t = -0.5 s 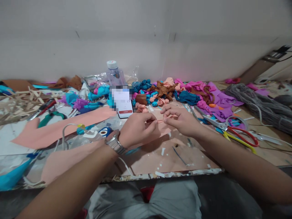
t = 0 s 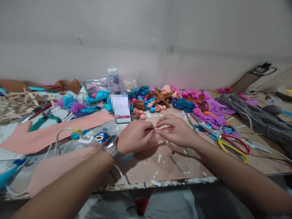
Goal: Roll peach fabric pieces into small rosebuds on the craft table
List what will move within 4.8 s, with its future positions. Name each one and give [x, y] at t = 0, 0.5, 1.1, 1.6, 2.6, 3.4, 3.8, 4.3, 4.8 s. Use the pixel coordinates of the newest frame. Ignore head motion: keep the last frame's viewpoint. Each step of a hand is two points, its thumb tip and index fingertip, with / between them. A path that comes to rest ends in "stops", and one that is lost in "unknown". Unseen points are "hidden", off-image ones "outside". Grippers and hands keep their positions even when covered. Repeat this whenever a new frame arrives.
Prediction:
left hand: [154, 131]/[153, 135] [153, 133]/[152, 138] [150, 135]/[153, 139] [150, 133]/[153, 138] [150, 134]/[150, 140] [148, 135]/[154, 138] [148, 131]/[152, 137] [146, 130]/[146, 129] [154, 128]/[155, 134]

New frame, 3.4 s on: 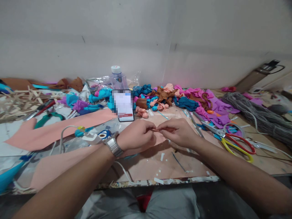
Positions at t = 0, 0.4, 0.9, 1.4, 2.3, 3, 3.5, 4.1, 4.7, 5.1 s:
peach fabric strip: [159, 137] [158, 136] [156, 133] [159, 134] [159, 134] [159, 134] [158, 134] [155, 126] [158, 130] [158, 131]
left hand: [151, 133]/[157, 136] [152, 129]/[155, 135] [149, 129]/[148, 127] [157, 126]/[158, 132] [153, 128]/[156, 133] [159, 129]/[157, 132] [159, 127]/[156, 132] [147, 118]/[147, 119] [158, 124]/[158, 122] [156, 124]/[154, 128]
right hand: [162, 130]/[156, 131] [163, 128]/[155, 128] [164, 126]/[157, 126] [163, 128]/[156, 127] [162, 128]/[157, 128] [161, 129]/[162, 127] [162, 128]/[160, 129] [165, 123]/[165, 125] [163, 127]/[163, 128] [162, 127]/[162, 128]

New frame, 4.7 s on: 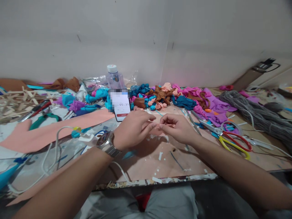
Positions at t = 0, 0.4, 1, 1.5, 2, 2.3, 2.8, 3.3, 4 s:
left hand: [156, 123]/[155, 121] [154, 124]/[152, 128] [149, 118]/[150, 118] [156, 126]/[155, 129] [154, 127]/[154, 131] [152, 128]/[157, 129] [152, 127]/[155, 127] [150, 127]/[155, 127] [155, 125]/[155, 126]

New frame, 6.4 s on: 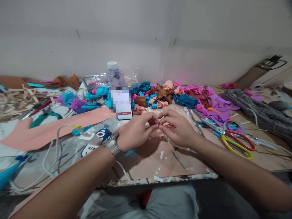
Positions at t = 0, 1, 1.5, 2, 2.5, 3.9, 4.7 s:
left hand: [159, 125]/[159, 125] [157, 126]/[159, 127] [158, 127]/[159, 126] [157, 126]/[158, 124] [157, 125]/[157, 122] [158, 124]/[156, 131] [157, 124]/[156, 131]

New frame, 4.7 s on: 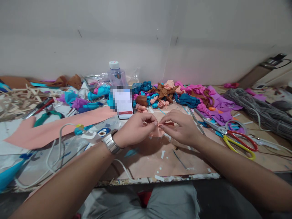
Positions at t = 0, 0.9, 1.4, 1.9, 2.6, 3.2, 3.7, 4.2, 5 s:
peach fabric strip: [159, 131] [160, 131] [160, 130] [161, 132] [163, 133] [163, 133] [162, 131] [161, 127] [160, 125]
left hand: [158, 123]/[157, 131] [162, 124]/[160, 130] [161, 123]/[160, 130] [163, 126]/[160, 130] [163, 128]/[161, 130] [163, 128]/[163, 130] [163, 125]/[161, 130] [155, 124]/[157, 125] [153, 120]/[158, 116]
right hand: [162, 125]/[162, 126] [162, 125]/[162, 127] [162, 125]/[162, 127] [162, 126]/[164, 128] [163, 127]/[163, 130] [162, 126]/[162, 130] [162, 125]/[163, 129] [166, 121]/[167, 124] [167, 118]/[167, 121]

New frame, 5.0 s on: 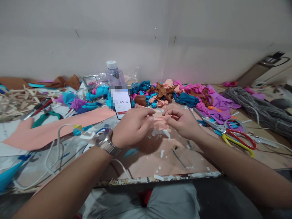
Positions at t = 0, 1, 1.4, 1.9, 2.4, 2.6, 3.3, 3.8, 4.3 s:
peach fabric strip: [158, 124] [158, 127] [157, 117] [161, 119] [163, 117] [165, 118] [159, 118] [158, 130] [159, 132]
left hand: [152, 119]/[157, 116] [157, 121]/[155, 126] [151, 113]/[151, 114] [156, 119]/[154, 119] [155, 117]/[153, 120] [157, 118]/[155, 121] [154, 115]/[154, 118] [155, 123]/[155, 128] [157, 125]/[158, 129]
right hand: [166, 118]/[166, 120] [161, 120]/[160, 116] [162, 112]/[165, 120] [160, 123]/[160, 126] [157, 123]/[158, 122] [157, 121]/[157, 122] [160, 118]/[164, 110] [161, 126]/[159, 124] [161, 125]/[162, 127]

